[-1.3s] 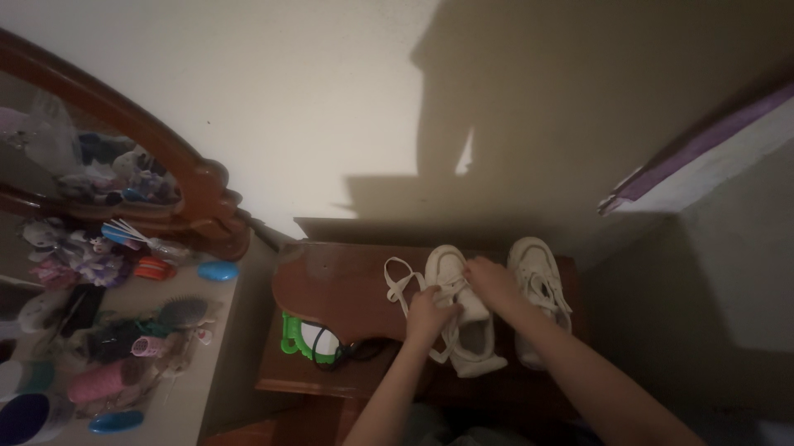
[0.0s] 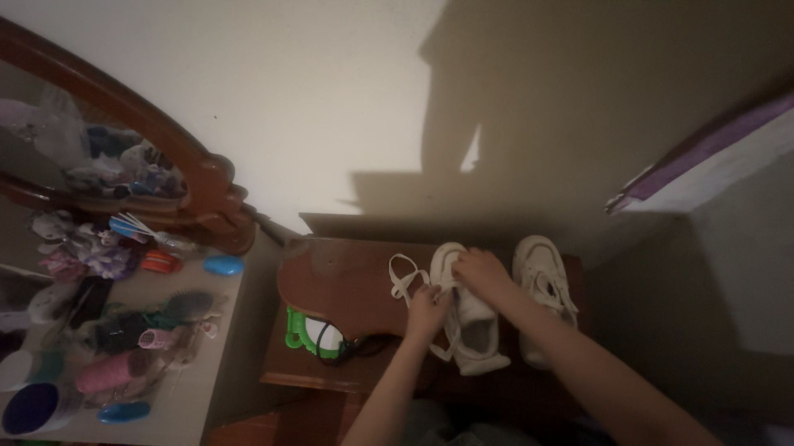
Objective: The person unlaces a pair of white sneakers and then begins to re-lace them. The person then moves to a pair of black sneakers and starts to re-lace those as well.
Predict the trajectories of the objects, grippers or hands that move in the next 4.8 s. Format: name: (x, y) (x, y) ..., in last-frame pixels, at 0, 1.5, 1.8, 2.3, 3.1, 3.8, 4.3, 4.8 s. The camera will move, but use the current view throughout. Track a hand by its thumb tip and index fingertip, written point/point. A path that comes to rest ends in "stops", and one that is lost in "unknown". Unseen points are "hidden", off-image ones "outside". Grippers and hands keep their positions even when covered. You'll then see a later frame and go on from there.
right hand: (461, 279)/(459, 274) (458, 281)/(454, 270) (469, 256)/(472, 257) (455, 277)/(453, 272) (467, 242)/(470, 242) (454, 272)/(456, 270) (455, 258)/(457, 258) (463, 223)/(466, 221)

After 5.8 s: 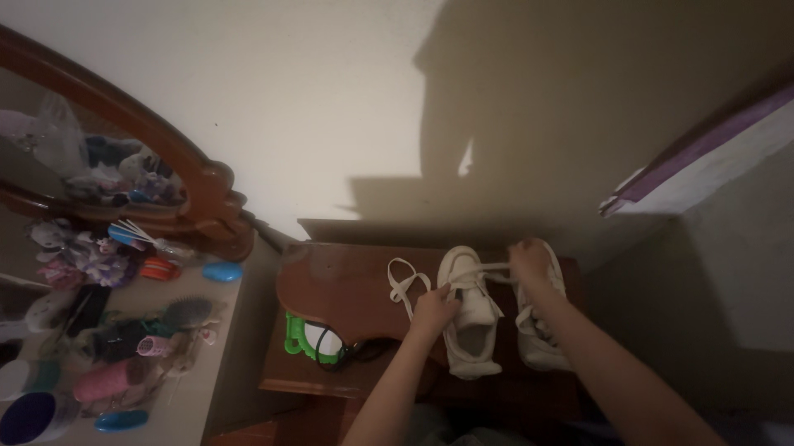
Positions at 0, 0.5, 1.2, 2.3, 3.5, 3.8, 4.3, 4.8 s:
white shoelace: (414, 285) (408, 287) (409, 287) (416, 287) (406, 278) (411, 275) (423, 279) (450, 222)
left hand: (456, 303)/(446, 283) (451, 296)/(449, 289) (451, 302)/(448, 293) (457, 300)/(453, 285) (462, 271)/(456, 269) (460, 273)/(459, 271) (430, 249)/(437, 245) (440, 209)/(439, 206)
right hand: (515, 246)/(524, 242) (454, 284)/(454, 279) (454, 248)/(461, 253) (544, 255)/(549, 253) (476, 283)/(486, 292) (476, 280)/(486, 291) (481, 275)/(494, 287) (482, 274)/(492, 288)

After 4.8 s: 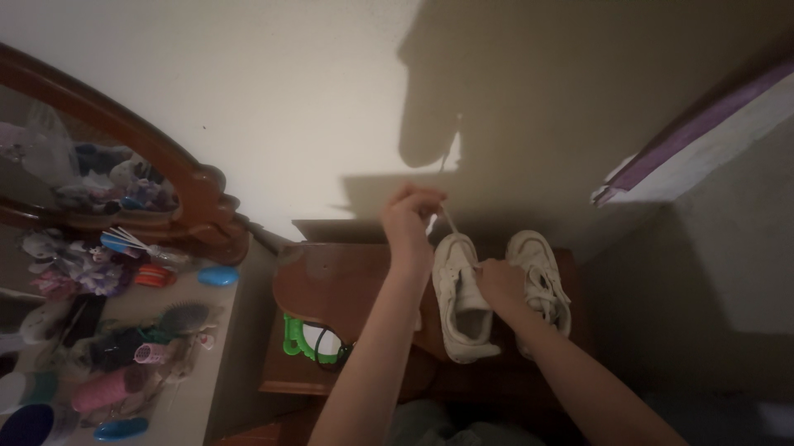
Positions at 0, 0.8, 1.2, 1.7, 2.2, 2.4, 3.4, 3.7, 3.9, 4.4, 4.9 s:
white shoelace: (443, 218) (446, 244) (427, 279) (427, 276) (430, 272) (430, 272) (418, 282) (420, 281) (423, 279) (419, 279) (415, 283)
left hand: (433, 206)/(432, 203) (442, 216)/(447, 218) (477, 316)/(448, 269) (469, 300)/(457, 287) (469, 296)/(456, 273) (468, 302)/(461, 283) (461, 275)/(434, 269) (461, 280)/(441, 280) (465, 280)/(460, 280) (455, 275)/(458, 280) (463, 264)/(462, 273)
right hand: (476, 269)/(486, 283) (471, 269)/(477, 271) (472, 272)/(477, 272) (457, 278)/(453, 275) (451, 282)/(454, 284) (450, 283)/(454, 287) (453, 265)/(455, 266) (453, 264)/(458, 269) (451, 267)/(455, 269) (454, 273)/(456, 267) (482, 277)/(479, 279)

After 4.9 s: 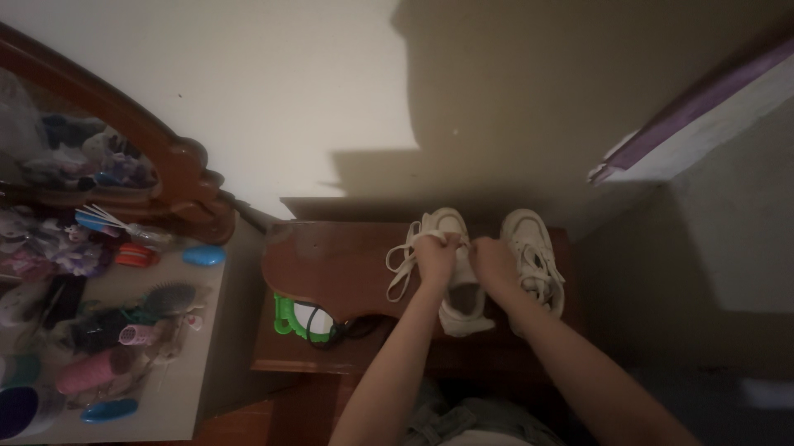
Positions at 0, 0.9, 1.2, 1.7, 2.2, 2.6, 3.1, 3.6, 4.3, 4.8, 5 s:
white shoelace: (408, 251) (435, 183) (435, 202) (416, 242) (404, 248) (403, 249) (403, 249) (403, 245) (410, 232) (458, 258) (464, 264)
left hand: (457, 235)/(455, 244) (462, 158)/(460, 162) (439, 186)/(439, 180) (412, 234)/(410, 234) (419, 245)/(416, 251) (425, 258)/(418, 256) (432, 278)/(415, 263) (429, 277)/(419, 264) (417, 234)/(414, 230) (457, 239)/(457, 246) (465, 258)/(464, 261)
right hand: (475, 250)/(472, 252) (479, 248)/(484, 253) (479, 247)/(483, 251) (478, 248)/(480, 249) (480, 248)/(483, 255) (481, 248)/(484, 254) (478, 250)/(485, 260) (478, 249)/(485, 257) (458, 261)/(474, 245) (469, 264)/(473, 247) (474, 264)/(474, 239)

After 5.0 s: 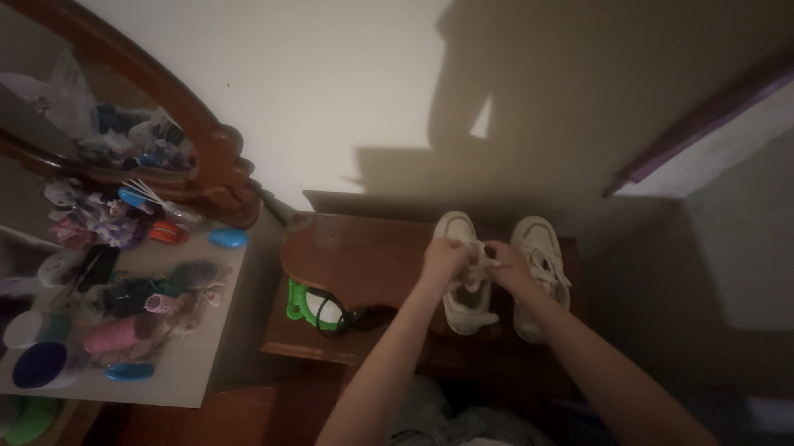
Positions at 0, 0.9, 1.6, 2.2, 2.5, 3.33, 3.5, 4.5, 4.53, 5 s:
white sneaker: (464, 274) (461, 269) (455, 266) (456, 265) (454, 264) (449, 263) (449, 261) (455, 268) stops
white sneaker: (540, 275) (540, 275) (540, 275) (540, 275) (540, 275) (526, 265) (524, 265) (530, 276) (530, 276) (522, 277)
white shoelace: (473, 264) (448, 270) (449, 272) (455, 275) (456, 274) (450, 263) (449, 259) hidden hidden hidden
left hand: (474, 256)/(474, 260) (481, 285)/(479, 291) (440, 265)/(411, 259) (458, 271)/(458, 273) (460, 283)/(462, 283) (479, 283)/(467, 278) (478, 275)/(477, 264) (483, 290)/(476, 255) (483, 290)/(475, 255) (475, 270)/(469, 260)
right hand: (483, 267)/(483, 243) (476, 272)/(472, 264) (469, 295)/(461, 292) (452, 300)/(458, 301) (447, 306)/(452, 291) (507, 263)/(506, 254) (517, 264)/(524, 244) (541, 290)/(549, 269) stops

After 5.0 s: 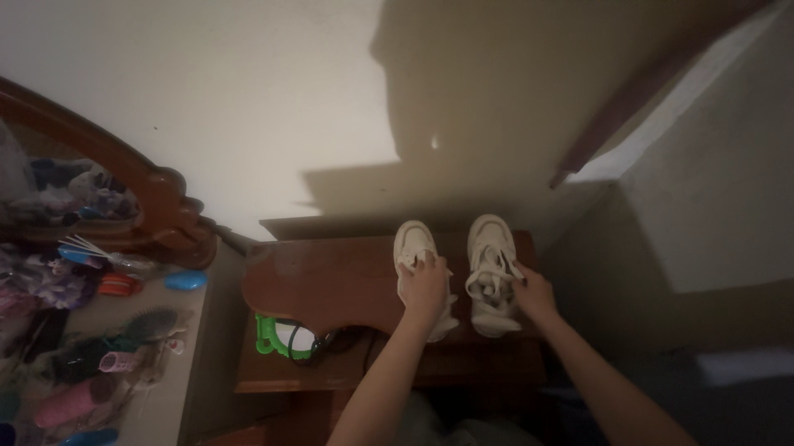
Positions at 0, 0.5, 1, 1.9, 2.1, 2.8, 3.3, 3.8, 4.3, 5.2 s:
white sneaker: (423, 278) (403, 280) (353, 269) (303, 262) (306, 263) (367, 266) (367, 266) hidden hidden hidden
white sneaker: (493, 275) (466, 272) (401, 258) (347, 246) (350, 247) (391, 254) (391, 254) hidden hidden hidden
black sneaker with white laces: hidden hidden hidden hidden hidden (524, 445) (524, 445) (524, 445) outside (632, 430)
left hand: (446, 275)/(439, 265) (420, 275)/(414, 256) (363, 261)/(363, 247) (321, 250)/(319, 243) (328, 256)/(322, 240) (520, 278)/(520, 251) (643, 384)/(658, 360) outside outside outside
right hand: (516, 280)/(516, 261) (489, 274)/(486, 257) (424, 260)/(420, 241) (361, 246)/(363, 228) (362, 250)/(373, 227) (546, 297)/(561, 281) (648, 418)/(664, 410) outside outside outside

